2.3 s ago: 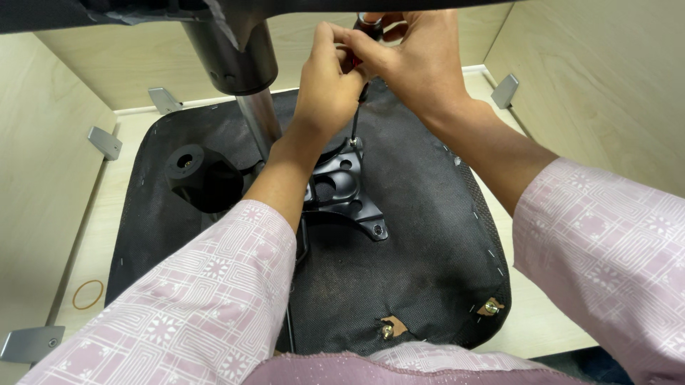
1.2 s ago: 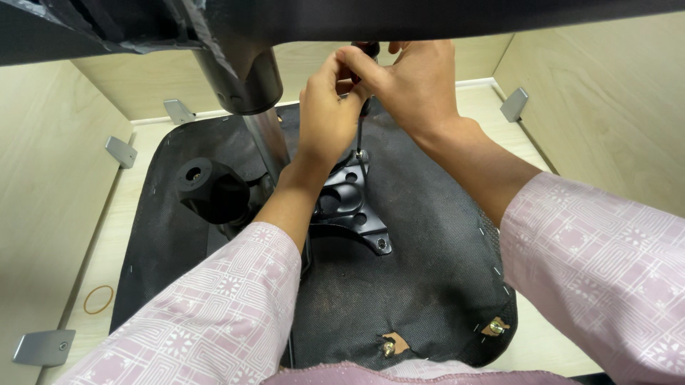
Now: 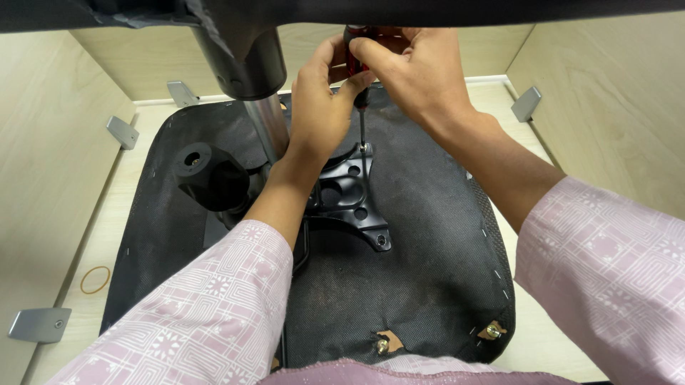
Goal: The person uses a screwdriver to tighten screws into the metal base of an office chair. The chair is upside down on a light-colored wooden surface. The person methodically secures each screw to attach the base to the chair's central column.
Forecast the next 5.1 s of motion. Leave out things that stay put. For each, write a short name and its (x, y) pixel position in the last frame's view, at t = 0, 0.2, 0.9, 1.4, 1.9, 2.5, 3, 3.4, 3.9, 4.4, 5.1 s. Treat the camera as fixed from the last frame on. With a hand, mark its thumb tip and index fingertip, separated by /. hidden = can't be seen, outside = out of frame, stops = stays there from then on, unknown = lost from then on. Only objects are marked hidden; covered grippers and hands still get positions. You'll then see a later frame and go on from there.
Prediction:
red and black screwdriver: (361, 79) (361, 80) (357, 82) (360, 97) (369, 102) (366, 101) (365, 93) (362, 93) (356, 94) (355, 101) (357, 94)
left hand: (374, 70)/(364, 41) (380, 77)/(360, 49) (361, 66)/(355, 52) (370, 85)/(373, 50) (367, 95)/(375, 59) (378, 97)/(376, 66) (374, 87)/(374, 71) (374, 88)/(379, 74) (375, 90)/(344, 77) (365, 94)/(344, 83) (375, 93)/(351, 82)
right hand: (357, 44)/(355, 36) (342, 46)/(358, 42) (356, 48)/(347, 35) (354, 74)/(357, 40) (357, 87)/(366, 60) (353, 86)/(368, 69) (363, 72)/(365, 41) (354, 67)/(362, 37) (350, 73)/(348, 47) (350, 87)/(343, 51) (373, 65)/(348, 44)

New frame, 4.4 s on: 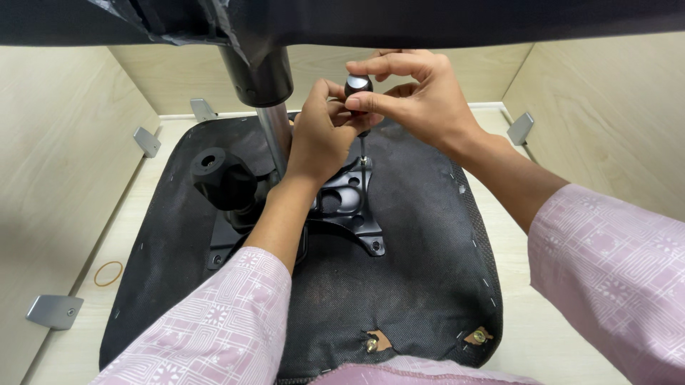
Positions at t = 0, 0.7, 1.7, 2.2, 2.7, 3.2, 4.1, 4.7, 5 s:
left hand: (370, 110)/(352, 100) (379, 109)/(359, 99) (372, 100)/(355, 89) (365, 112)/(373, 87) (374, 107)/(373, 72) (379, 111)/(377, 89) (372, 102)/(377, 69) (375, 108)/(383, 81) (374, 102)/(378, 71)
right hand: (356, 102)/(351, 72) (376, 84)/(355, 65) (343, 100)/(368, 84) (343, 100)/(364, 86) (370, 87)/(374, 68) (355, 97)/(381, 70) (366, 83)/(369, 55) (354, 97)/(356, 64) (367, 89)/(378, 66)

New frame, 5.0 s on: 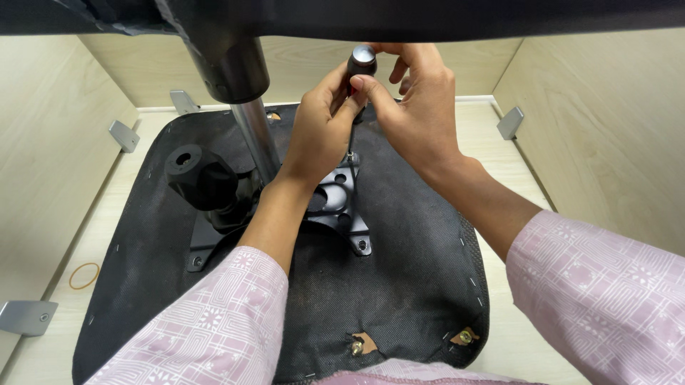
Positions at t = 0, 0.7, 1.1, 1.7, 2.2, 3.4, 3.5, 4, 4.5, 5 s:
red and black screwdriver: (358, 98) (354, 100) (350, 109) (351, 98) (351, 88) (344, 96) (346, 90) (347, 86) (346, 86) (354, 83)
left hand: (363, 91)/(367, 58) (378, 93)/(347, 74) (383, 93)/(356, 84) (360, 99)/(369, 81) (362, 92)/(365, 59) (372, 92)/(368, 89) (369, 92)/(364, 76) (367, 81)/(332, 67) (370, 82)/(359, 66) (379, 74)/(341, 62)
right hand: (355, 76)/(367, 52) (327, 95)/(349, 51) (328, 96)/(334, 65) (331, 90)/(337, 57) (348, 60)/(353, 41) (332, 73)/(340, 47) (353, 65)/(378, 55) (339, 63)/(342, 42) (335, 56)/(354, 43) (383, 53)/(376, 32)

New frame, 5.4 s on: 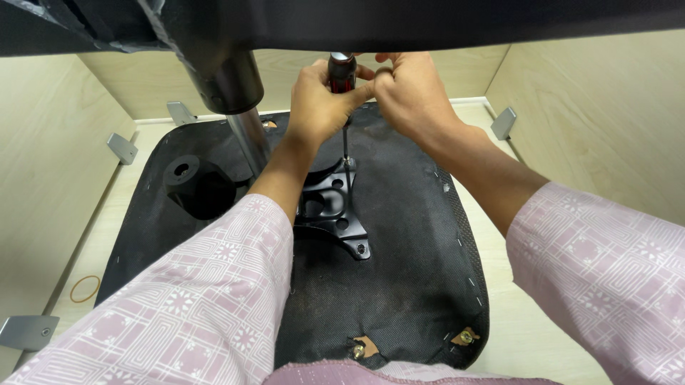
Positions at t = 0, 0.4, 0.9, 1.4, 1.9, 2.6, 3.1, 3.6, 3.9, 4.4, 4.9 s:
red and black screwdriver: (344, 96) (322, 103) (331, 111) (343, 121) (338, 121) (325, 117) (326, 110) (332, 110) (337, 105) (353, 102) (344, 99)
left hand: (384, 88)/(367, 78) (337, 80)/(338, 68) (351, 105)/(323, 98) (366, 113)/(361, 113) (351, 113)/(326, 66) (366, 98)/(327, 99) (371, 97)/(339, 107) (372, 91)/(338, 106) (375, 83)/(344, 106) (380, 80)/(352, 71) (356, 70)/(353, 68)
right hand: (388, 80)/(368, 61) (374, 79)/(353, 65) (366, 101)/(325, 75) (314, 122)/(321, 68) (357, 109)/(333, 76) (350, 177)/(349, 151) (346, 163)/(353, 161) (346, 172)/(361, 161) (341, 127)/(346, 119) (347, 129)/(345, 105) (350, 121)/(345, 98)

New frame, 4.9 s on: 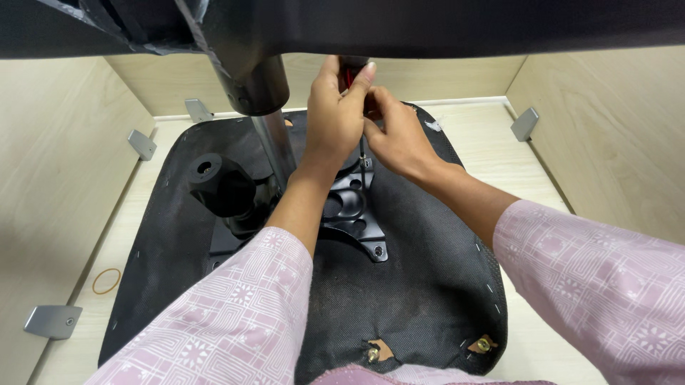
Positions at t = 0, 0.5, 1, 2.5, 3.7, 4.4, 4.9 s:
left hand: (371, 67)/(368, 64) (366, 69)/(371, 55) (371, 70)/(368, 47) (388, 73)/(373, 56) (382, 69)/(356, 59) (384, 70)/(367, 60) (377, 72)/(370, 57)
right hand: (363, 119)/(359, 95) (358, 90)/(371, 66) (361, 94)/(373, 62) (363, 99)/(365, 60) (364, 103)/(361, 69) (371, 102)/(374, 57) (368, 105)/(370, 72)

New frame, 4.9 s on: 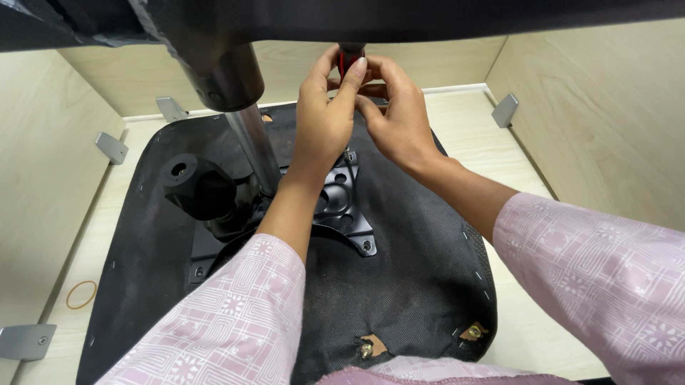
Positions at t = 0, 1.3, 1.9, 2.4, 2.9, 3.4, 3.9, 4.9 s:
red and black screwdriver: (350, 88) (343, 87) (329, 99) (334, 114) (321, 78) (323, 90) (317, 93) (348, 88)
left hand: (364, 62)/(356, 47) (363, 63)/(333, 55) (349, 61)/(330, 57) (356, 74)/(342, 68) (330, 40)/(319, 48) (334, 53)/(317, 52) (325, 56)/(313, 53) (359, 69)/(358, 48)
right hand: (356, 96)/(357, 62) (400, 143)/(387, 104) (345, 157)/(348, 149) (369, 158)/(352, 133) (372, 170)/(355, 146) (366, 175)/(354, 148) (368, 171)/(355, 145) (346, 110)/(349, 94)

